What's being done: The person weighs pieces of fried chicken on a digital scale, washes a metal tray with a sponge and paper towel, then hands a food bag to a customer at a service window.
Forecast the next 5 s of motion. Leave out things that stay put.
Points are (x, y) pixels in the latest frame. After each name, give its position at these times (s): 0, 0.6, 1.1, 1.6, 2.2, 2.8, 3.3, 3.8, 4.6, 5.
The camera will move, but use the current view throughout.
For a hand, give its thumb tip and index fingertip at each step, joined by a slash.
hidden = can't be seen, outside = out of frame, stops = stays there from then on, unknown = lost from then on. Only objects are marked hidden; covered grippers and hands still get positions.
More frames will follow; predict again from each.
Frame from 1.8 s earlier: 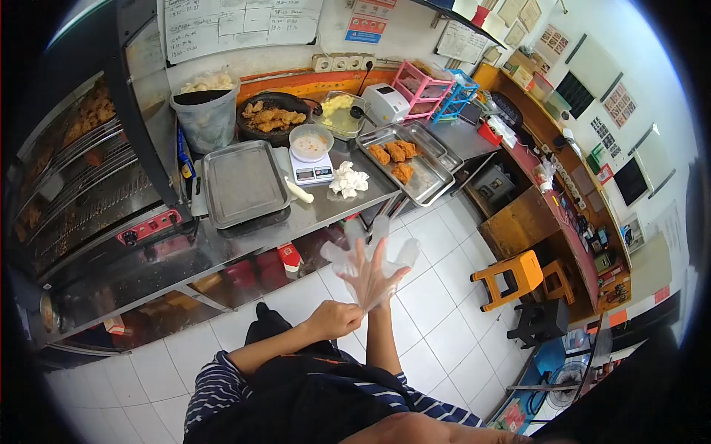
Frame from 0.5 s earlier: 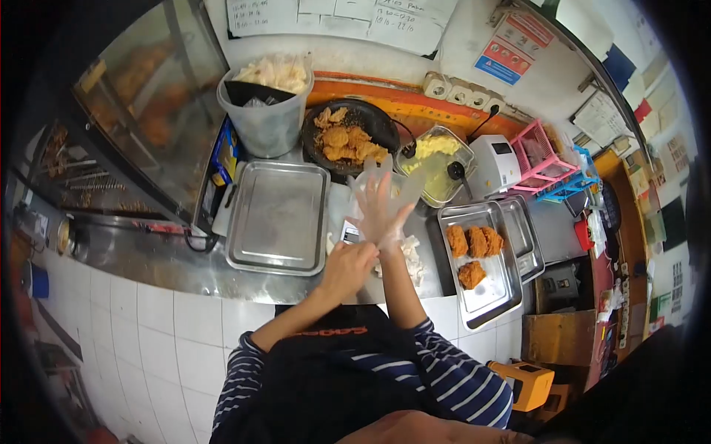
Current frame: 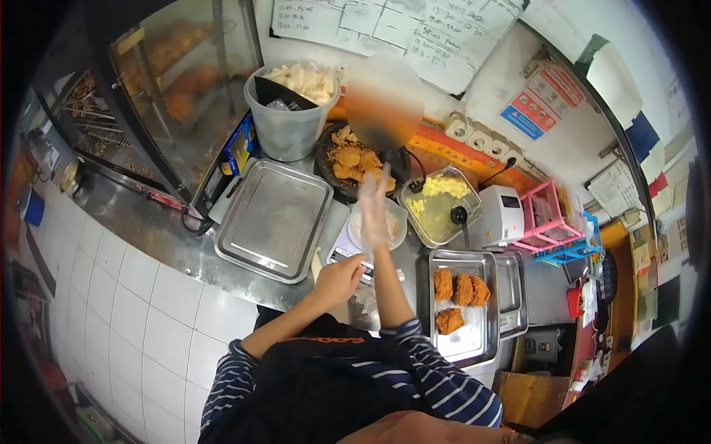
long fried chicken fillet: (348, 161) (294, 150) (274, 193) (264, 206) stops
dark fried chicken fillet: hidden hidden hidden (347, 167) (302, 183) (288, 193) stops
large fried chicken fillet: hidden hidden hidden hidden (330, 157) (344, 165) (259, 220) (253, 228) stops
left hand: (367, 275)/(366, 269) (248, 282)/(246, 277) (210, 251)/(208, 246) (203, 244)/(203, 241) (193, 244)/(193, 240) (196, 248)/(196, 244) (208, 256)/(208, 253) (213, 253)/(215, 254) (218, 230)/(218, 241) (218, 239)/(214, 254)
right hand: (362, 197)/(379, 174) (298, 163)/(289, 151) (281, 187)/(288, 164) (348, 140)/(360, 148) (289, 180)/(304, 178) (347, 176)/(351, 156) (256, 218)/(261, 192) (332, 175)/(351, 177) (304, 236)/(315, 232) (310, 247)/(320, 253)

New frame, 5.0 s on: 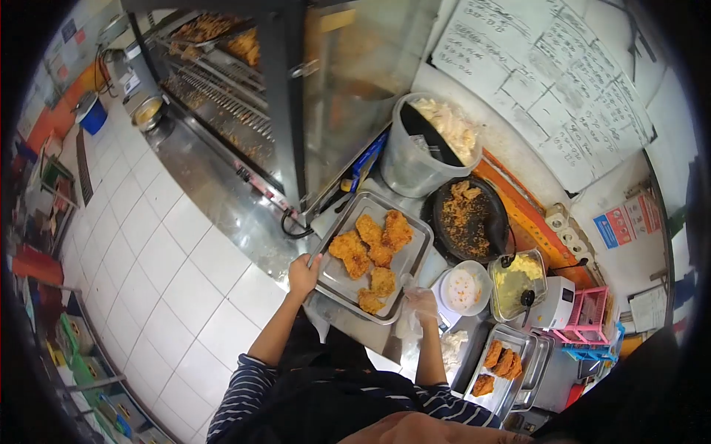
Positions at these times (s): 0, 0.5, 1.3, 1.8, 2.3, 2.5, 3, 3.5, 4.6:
steel tray for chicken fillets: (370, 256) (294, 302) (97, 108) (149, 46) (161, 32) (173, 24) (177, 19) stops
left hand: (320, 256)/(308, 267) (220, 308)/(215, 317) (66, 122)/(68, 135) (117, 52)/(122, 57) (134, 50)/(132, 42) (145, 40)/(145, 31) (125, 129)/(127, 123) (121, 126)/(128, 113) (138, 149)/(138, 148)
right hand: (406, 292)/(410, 298) (332, 352)/(338, 353) (108, 108)/(114, 110) (146, 46)/(144, 54) (140, 81)/(156, 78) (135, 94)/(152, 90) (120, 109)/(151, 83) (135, 101)/(165, 92) (134, 107)/(164, 75)

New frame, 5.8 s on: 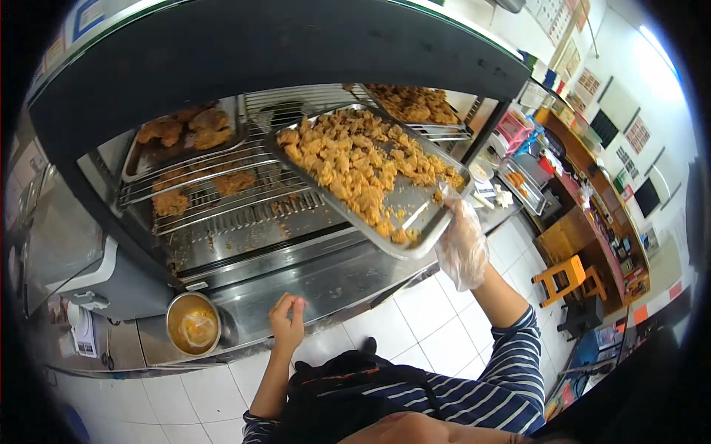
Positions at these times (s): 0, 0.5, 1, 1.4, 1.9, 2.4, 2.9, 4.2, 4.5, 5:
steel tray of chicken bites: (369, 175) (482, 249) (475, 204) (449, 202) stops
clear plastic bowl: (481, 170) (481, 170) (481, 170) (481, 170) (481, 156) (454, 134) (459, 131) (479, 168) stops
handful of fried chicken bites: hidden hidden hidden hidden hidden hidden hidden (455, 187) (475, 169) (447, 178)
left hand: (303, 299)/(304, 304) (483, 281)/(476, 268) (483, 234)/(480, 230) (462, 226)/(458, 224) (467, 217)/(465, 220) (472, 225)/(463, 226) (469, 224)/(460, 228) (463, 226)/(463, 226) stops
right hand: (450, 199)/(438, 195) (536, 272)/(531, 266) (498, 225)/(496, 224) (489, 214)/(485, 219) (488, 164)/(488, 166) (464, 133)/(461, 126) (469, 136)/(468, 133) (465, 179)/(464, 178) (478, 163)/(477, 163) (460, 184)/(447, 166)

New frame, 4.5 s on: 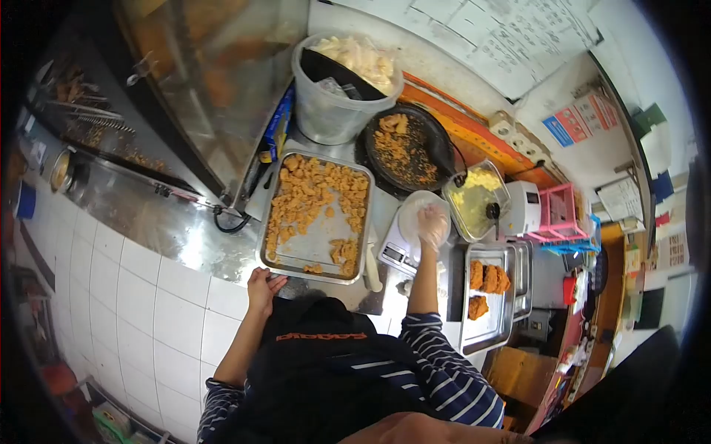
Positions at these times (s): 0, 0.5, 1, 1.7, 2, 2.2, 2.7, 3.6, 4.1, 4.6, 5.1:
handful of fried chicken bites: (429, 215) (328, 188) (331, 197) (428, 209) (422, 218) (422, 218) (422, 218) hidden hidden hidden hidden
handful of fried chicken bites: hidden hidden hidden hidden (295, 186) (302, 196) (359, 196) (421, 217) hidden hidden hidden
handful of fried chicken bites: hidden hidden hidden hidden hidden hidden (329, 223) (320, 221) (424, 217) (423, 218) hidden
right hand: (423, 208)/(425, 208) (298, 211)/(320, 168) (321, 202)/(329, 187) (413, 193)/(426, 186) (285, 210)/(290, 180) (288, 220)/(288, 190) (352, 203)/(356, 191) (309, 229)/(314, 212) (415, 207)/(419, 207) (361, 253)/(364, 225) (308, 241)/(304, 205)

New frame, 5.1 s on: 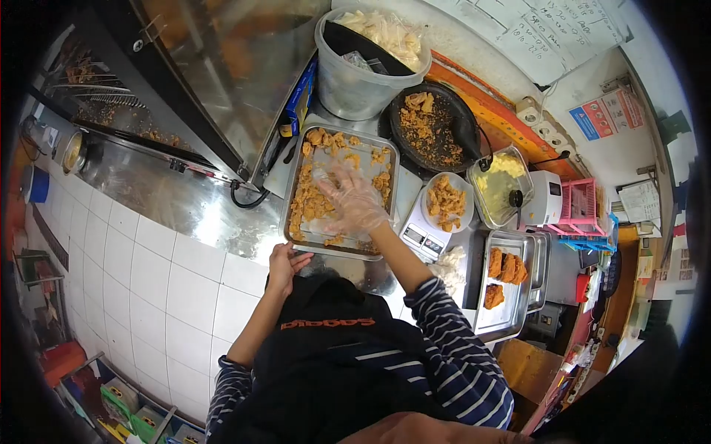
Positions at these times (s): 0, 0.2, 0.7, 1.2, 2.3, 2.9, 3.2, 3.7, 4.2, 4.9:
handful of fried chicken bites: (331, 191) (336, 199) (425, 192) (452, 188) (440, 201) hidden hidden hidden hidden hidden
right hand: (329, 219)/(326, 182) (328, 211)/(324, 191) (412, 183)/(414, 182) (437, 175)/(443, 169) (309, 182)/(310, 162) (303, 215)/(303, 198) (358, 190)/(365, 179) (444, 187)/(453, 178) (336, 209)/(350, 172) (330, 192)/(336, 187)

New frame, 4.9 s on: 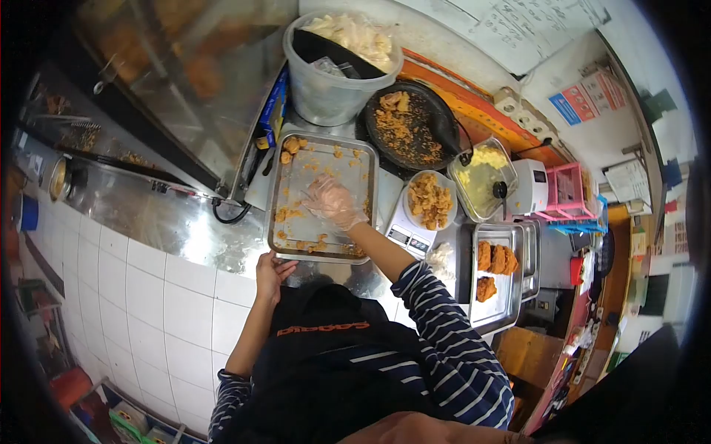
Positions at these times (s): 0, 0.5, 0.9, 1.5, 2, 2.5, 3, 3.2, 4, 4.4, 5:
right hand: (309, 201)/(315, 195) (435, 194)/(443, 189) (412, 196)/(419, 186) (278, 223)/(278, 216) (309, 238)/(308, 229) (322, 235)/(324, 234) (439, 179)/(442, 177) (389, 214)/(389, 207) (345, 195)/(347, 193) (347, 152)/(348, 149) (425, 179)/(426, 175)

